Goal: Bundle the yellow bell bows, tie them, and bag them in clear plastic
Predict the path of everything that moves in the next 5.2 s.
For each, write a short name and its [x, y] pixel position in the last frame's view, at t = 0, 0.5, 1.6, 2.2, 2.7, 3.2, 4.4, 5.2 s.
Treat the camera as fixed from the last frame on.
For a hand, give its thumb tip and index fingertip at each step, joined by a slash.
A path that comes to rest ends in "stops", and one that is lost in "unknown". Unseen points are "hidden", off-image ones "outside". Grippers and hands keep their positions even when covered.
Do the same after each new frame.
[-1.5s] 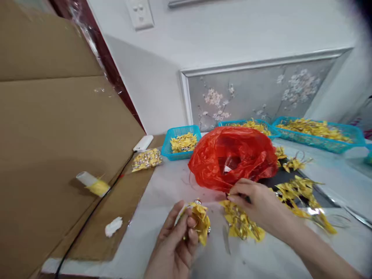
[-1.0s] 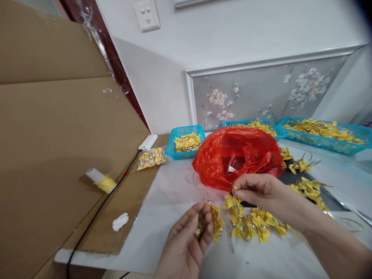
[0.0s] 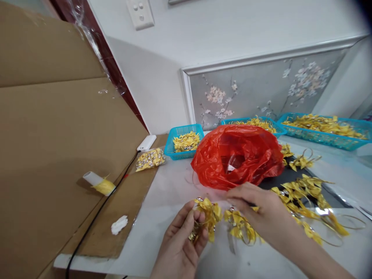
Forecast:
bunch of yellow bell bows: [206, 219] [204, 221] [208, 237] [201, 222] [206, 220] [207, 212] [199, 218] [220, 226]
yellow bell bow: hidden hidden hidden [229, 215] [237, 203] [210, 198] hidden hidden
yellow bell bow: hidden hidden hidden hidden hidden hidden [255, 217] [228, 201]
left hand: [194, 215]/[192, 203] [189, 217]/[188, 205] [196, 219]/[193, 205] [188, 221]/[185, 207] [197, 215]/[196, 207] [201, 211]/[199, 202] [186, 215]/[187, 204] [215, 218]/[212, 205]
right hand: [230, 198]/[221, 203] [226, 210]/[206, 203] [204, 207]/[199, 210] [236, 216]/[238, 225] [235, 191]/[238, 201] unknown

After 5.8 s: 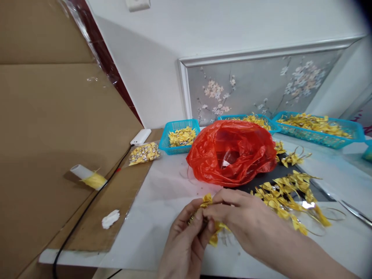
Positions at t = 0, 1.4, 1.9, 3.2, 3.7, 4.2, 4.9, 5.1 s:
bunch of yellow bell bows: [209, 220] [193, 212] [194, 214] [186, 219] [172, 221] [175, 219] [195, 219] [192, 215]
yellow bell bow: hidden [222, 211] [212, 218] hidden [212, 221] [213, 219] [197, 203] [198, 201]
yellow bell bow: hidden [226, 227] [232, 201] [191, 204] hidden hidden hidden hidden
left hand: [204, 211]/[200, 201] [197, 210]/[187, 203] [196, 207]/[193, 208] [197, 218]/[192, 202] [163, 214]/[160, 202] [174, 217]/[168, 205] [192, 215]/[191, 204] [196, 217]/[193, 205]
right hand: [223, 211]/[205, 215] [229, 203]/[223, 211] [233, 201]/[233, 209] [205, 236]/[194, 239] [223, 200]/[219, 208] [214, 205]/[210, 213] [206, 227]/[191, 223] [209, 225]/[193, 216]

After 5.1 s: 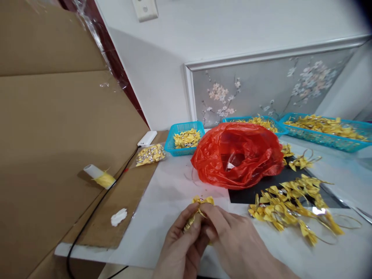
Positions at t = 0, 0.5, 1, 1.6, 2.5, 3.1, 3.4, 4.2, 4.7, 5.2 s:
bunch of yellow bell bows: [196, 215] [201, 220] [197, 221] [199, 234] [201, 225] [216, 223] [214, 208] [221, 224] stops
yellow bell bow: hidden hidden hidden hidden hidden hidden hidden [269, 206] [231, 208] [229, 208]
left hand: [201, 217]/[197, 206] [187, 218]/[187, 205] [182, 219]/[183, 206] [190, 222]/[189, 211] [190, 227]/[186, 210] [209, 218]/[207, 208] [208, 217]/[202, 204] [213, 223]/[210, 209] [223, 220]/[218, 207] [230, 224]/[222, 209]
right hand: [214, 226]/[198, 216] [267, 195]/[246, 185] [257, 198]/[234, 191] [210, 209]/[205, 215] unknown

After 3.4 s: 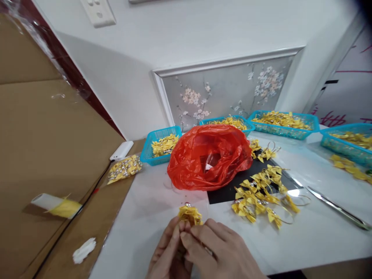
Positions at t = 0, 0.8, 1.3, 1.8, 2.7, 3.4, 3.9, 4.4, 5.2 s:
bunch of yellow bell bows: [189, 222] [196, 237] [196, 236] [196, 237] [203, 230] [206, 236] [196, 237] [202, 242] [196, 225]
yellow bell bow: hidden [237, 208] [204, 218] [203, 218] hidden hidden hidden hidden hidden
yellow bell bow: hidden hidden [238, 209] [238, 209] [241, 205] [221, 215] hidden hidden hidden
yellow bell bow: hidden hidden hidden hidden hidden hidden [217, 217] [200, 219] hidden
left hand: [185, 232]/[178, 219] [190, 237]/[184, 224] [196, 233]/[192, 220] [202, 237]/[196, 220] [188, 227]/[188, 214] [193, 229]/[195, 217] [184, 231]/[184, 222] [191, 230]/[190, 221] [184, 229]/[180, 212]
right hand: [193, 236]/[185, 242] [243, 200]/[239, 208] [214, 240]/[196, 241] [216, 250]/[203, 247] [254, 196]/[250, 203] [224, 202]/[214, 209] [215, 200]/[216, 209] [206, 215]/[201, 226] [254, 215]/[250, 221]

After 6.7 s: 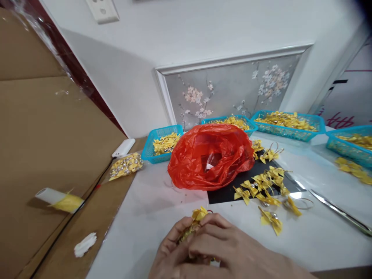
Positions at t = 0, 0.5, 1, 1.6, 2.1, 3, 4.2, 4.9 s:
bunch of yellow bell bows: [195, 224] [195, 230] [194, 230] [198, 226] [193, 224] [205, 223] [209, 233] [199, 222]
yellow bell bow: [242, 195] [238, 195] [195, 210] [200, 210] hidden hidden hidden hidden
yellow bell bow: [271, 221] [271, 221] [271, 221] [271, 221] [270, 216] [215, 217] hidden hidden
yellow bell bow: [249, 188] [249, 188] [249, 188] [249, 188] [249, 188] [249, 188] [215, 215] [204, 211]
left hand: [198, 231]/[191, 222] [187, 228]/[181, 218] [195, 228]/[187, 219] [197, 226]/[190, 217] [184, 226]/[178, 213] [199, 231]/[198, 219] [200, 228]/[193, 217] [194, 226]/[191, 216]
right hand: [188, 276]/[180, 276] [240, 190]/[240, 194] [204, 219]/[195, 226] [196, 241]/[196, 246] [272, 218]/[269, 213] [209, 245]/[200, 225] [220, 198]/[211, 204] [202, 240]/[194, 227]

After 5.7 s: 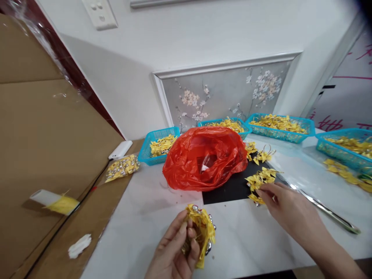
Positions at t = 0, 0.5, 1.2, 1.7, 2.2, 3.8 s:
bunch of yellow bell bows: [201, 232] [197, 232] [195, 224] hidden hidden [203, 220]
yellow bell bow: [256, 198] [202, 217] hidden hidden hidden hidden
yellow bell bow: [283, 205] [283, 205] [283, 205] [283, 205] [282, 208] [210, 215]
left hand: [186, 230]/[185, 213] [193, 227]/[187, 219] [194, 224]/[184, 215] unknown
right hand: [262, 190]/[261, 193] [206, 234]/[195, 235] [218, 226]/[210, 226] [299, 191]/[296, 192] [280, 201]/[277, 203] [208, 238]/[194, 230]

